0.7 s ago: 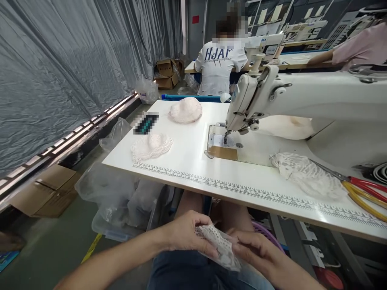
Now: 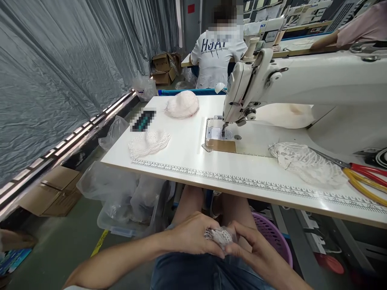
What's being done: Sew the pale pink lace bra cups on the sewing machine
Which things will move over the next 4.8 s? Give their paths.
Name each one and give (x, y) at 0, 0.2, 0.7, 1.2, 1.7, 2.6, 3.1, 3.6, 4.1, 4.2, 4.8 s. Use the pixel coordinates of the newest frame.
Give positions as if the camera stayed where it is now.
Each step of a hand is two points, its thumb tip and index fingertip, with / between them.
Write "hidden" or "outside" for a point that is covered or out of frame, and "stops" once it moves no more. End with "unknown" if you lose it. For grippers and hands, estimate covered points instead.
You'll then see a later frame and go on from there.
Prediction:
pale pink lace bra cup: (221, 238) (221, 242) (222, 230) (218, 225) (222, 228) (227, 224) (228, 231) (227, 229) (224, 229) (224, 229) (218, 212)
left hand: (229, 260)/(218, 248) (230, 248)/(219, 242) (217, 214)/(214, 220) (217, 211)/(208, 220) (225, 224)/(217, 224) (228, 226)/(225, 220) (229, 225)/(228, 226) (228, 229)/(226, 226) (226, 226)/(223, 225) (226, 225)/(223, 225) (218, 214)/(221, 221)
right hand: (224, 242)/(230, 248) (225, 233)/(234, 246) (226, 229)/(230, 236) (226, 228)/(231, 239) (227, 229)/(233, 240) (235, 225)/(235, 238) (234, 235)/(236, 242) (226, 226)/(232, 239) (224, 223)/(229, 235) (224, 224)/(228, 234) (232, 222)/(229, 225)

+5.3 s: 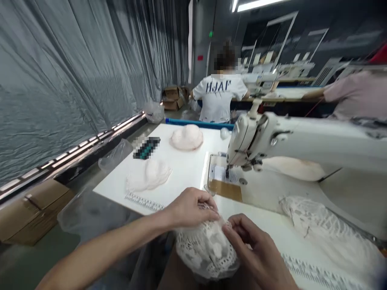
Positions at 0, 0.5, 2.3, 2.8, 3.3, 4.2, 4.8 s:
pale pink lace bra cup: (206, 248) (212, 195) (206, 167) (207, 165) (203, 163) (224, 257) outside
left hand: (223, 219)/(219, 218) (231, 184)/(229, 183) (225, 180)/(228, 183) (226, 177)/(227, 184) (224, 165)/(220, 171) (232, 245)/(213, 245) outside
right hand: (224, 223)/(230, 237) (248, 188)/(234, 184) (239, 200)/(230, 188) unknown

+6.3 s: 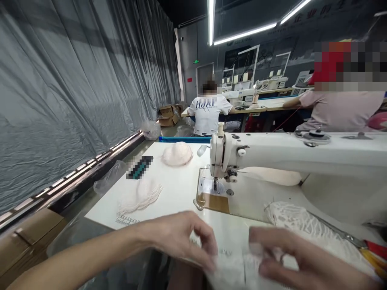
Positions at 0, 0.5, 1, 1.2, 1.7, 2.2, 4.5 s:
pale pink lace bra cup: (236, 271) (235, 222) (231, 206) (232, 203) (229, 202) (227, 202) (210, 271)
left hand: (224, 282)/(214, 264) (221, 210)/(220, 215) (209, 196)/(217, 196) (210, 192)/(217, 193) (211, 193)/(216, 194) (210, 191)/(216, 190) (207, 271)/(204, 261)
right hand: (261, 247)/(265, 244) (230, 205)/(226, 210) (228, 194)/(224, 194) (229, 192)/(225, 194) (228, 196)/(224, 198) (226, 197)/(221, 191) (218, 285)/outside

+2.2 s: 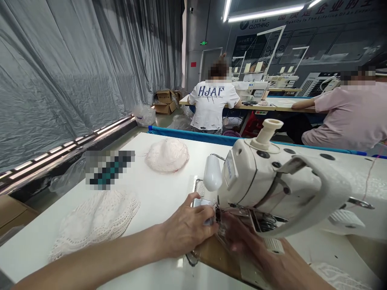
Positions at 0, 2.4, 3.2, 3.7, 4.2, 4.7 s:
pale pink lace bra cup: (339, 278) (339, 278) (339, 278) outside outside outside

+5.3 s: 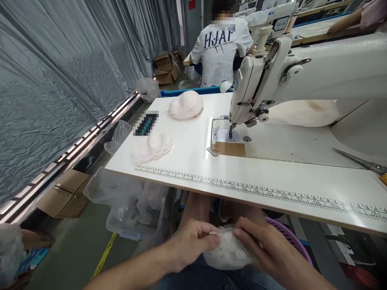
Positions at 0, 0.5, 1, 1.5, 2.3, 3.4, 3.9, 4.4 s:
pale pink lace bra cup: (224, 238) (227, 255) (219, 250) (223, 255) (218, 263) (224, 261) (222, 259) (220, 264)
pale pink lace bra cup: (229, 251) (226, 259) (219, 253) (223, 258) (219, 267) (224, 264) (224, 262) (227, 266)
left hand: (226, 241)/(232, 243) (227, 253)/(232, 249) (217, 249)/(218, 253) (224, 255)/(222, 255) (219, 260)/(214, 262) (224, 269)/(224, 259) (216, 261)/(212, 259) (208, 267)/(202, 266)
right hand: (231, 230)/(243, 249) (239, 283)/(223, 238) (232, 252)/(234, 257) (235, 274)/(229, 254) unknown

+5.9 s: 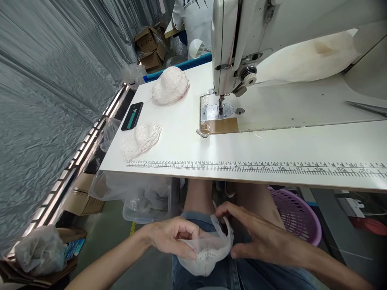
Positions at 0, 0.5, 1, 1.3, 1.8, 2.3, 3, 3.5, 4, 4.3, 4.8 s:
pale pink lace bra cup: (204, 254) (202, 243) (206, 237) (203, 243) (204, 239) (191, 207) (211, 221) (214, 229) (214, 238) stops
pale pink lace bra cup: (208, 254) (205, 243) (209, 237) (205, 244) (207, 240) (192, 208) (213, 222) (215, 230) (216, 238) stops
left hand: (197, 261)/(189, 251) (188, 249)/(182, 243) (193, 241)/(185, 238) (198, 244)/(196, 241) (197, 243)/(195, 242) (195, 196)/(194, 204) (207, 226)/(206, 224) (209, 234)/(210, 234) (205, 240)/(212, 235) (204, 243)/(211, 239) (206, 253)/(212, 242)
right hand: (231, 254)/(215, 219) (229, 255)/(222, 245) (224, 240)/(227, 241) (218, 249)/(222, 247) (206, 243)/(218, 246) (196, 223)/(191, 213) (213, 221)/(213, 223) (213, 227)/(218, 232) (216, 235)/(222, 239) (216, 232)/(221, 239) (214, 234)/(218, 241)

